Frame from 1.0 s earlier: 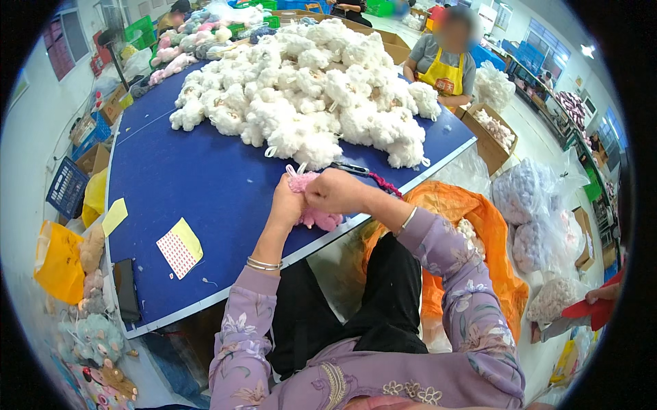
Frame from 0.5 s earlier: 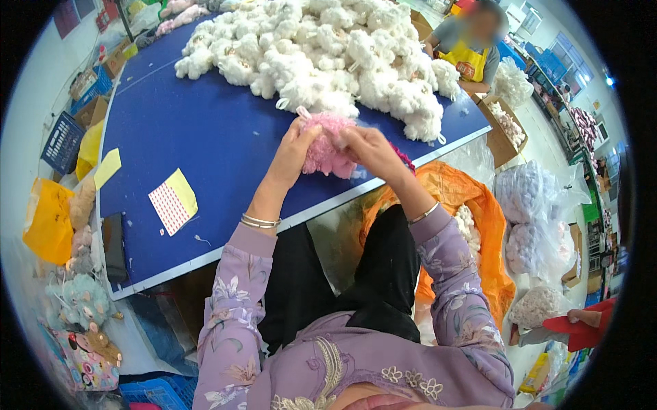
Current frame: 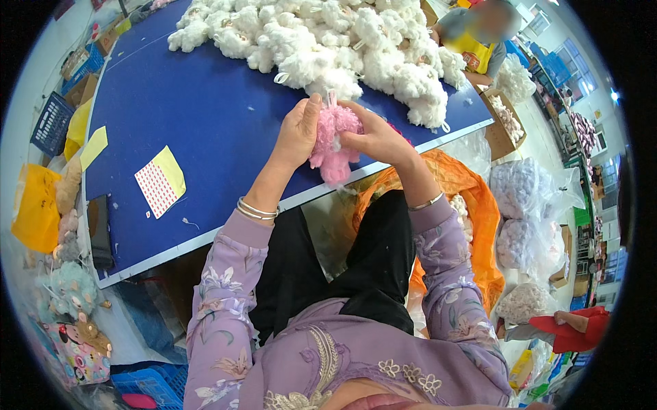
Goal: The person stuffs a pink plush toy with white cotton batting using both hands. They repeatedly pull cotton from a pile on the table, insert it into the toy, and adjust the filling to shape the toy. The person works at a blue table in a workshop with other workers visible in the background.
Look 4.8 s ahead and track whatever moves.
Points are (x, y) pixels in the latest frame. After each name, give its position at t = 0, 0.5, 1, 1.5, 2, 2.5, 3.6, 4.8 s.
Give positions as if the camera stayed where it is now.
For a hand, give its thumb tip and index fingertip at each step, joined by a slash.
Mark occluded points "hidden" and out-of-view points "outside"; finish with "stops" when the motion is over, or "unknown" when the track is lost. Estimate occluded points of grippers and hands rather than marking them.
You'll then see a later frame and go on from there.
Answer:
pink plush toy: (335, 140) (339, 128) (349, 135) (339, 121) (341, 121) (326, 115) (222, 77) (396, 94)
left hand: (315, 96)/(328, 108) (337, 128)/(324, 100) (329, 108)/(332, 107) (346, 130)/(349, 142) (346, 132)/(348, 142) (322, 114)/(344, 130) (216, 92)/(240, 86) (373, 95)/(382, 114)
right hand: (342, 137)/(334, 109) (352, 134)/(347, 106) (363, 113)/(360, 115) (367, 112)/(372, 106) (362, 116)/(358, 124) (358, 139)/(362, 143) (337, 118)/(340, 116) (426, 107)/(408, 62)

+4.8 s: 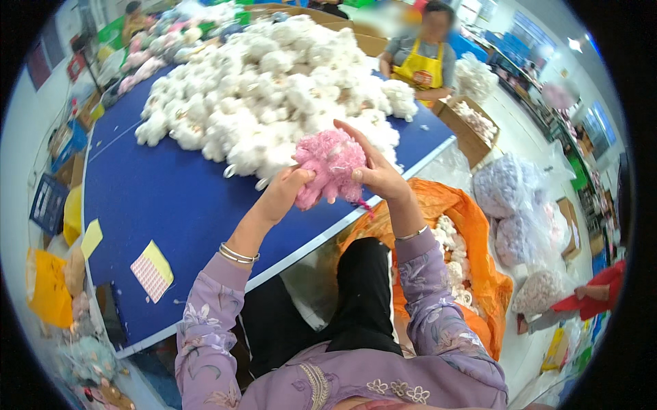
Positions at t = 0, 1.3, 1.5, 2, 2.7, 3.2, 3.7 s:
pink plush toy: (328, 166) (434, 148) (422, 134) (400, 103) (388, 90) (434, 123) (426, 126)
left hand: (308, 173)/(321, 186) (451, 137)/(446, 137) (445, 128)/(443, 104) (405, 99)/(396, 92) (400, 93)/(379, 83) (423, 126)/(433, 111) (419, 119)/(426, 112)
right hand: (354, 175)/(337, 126) (435, 147)/(437, 133) (435, 130)/(431, 121) (427, 110)/(426, 101) (454, 91)/(435, 105) (426, 122)/(420, 126) (423, 128)/(415, 131)

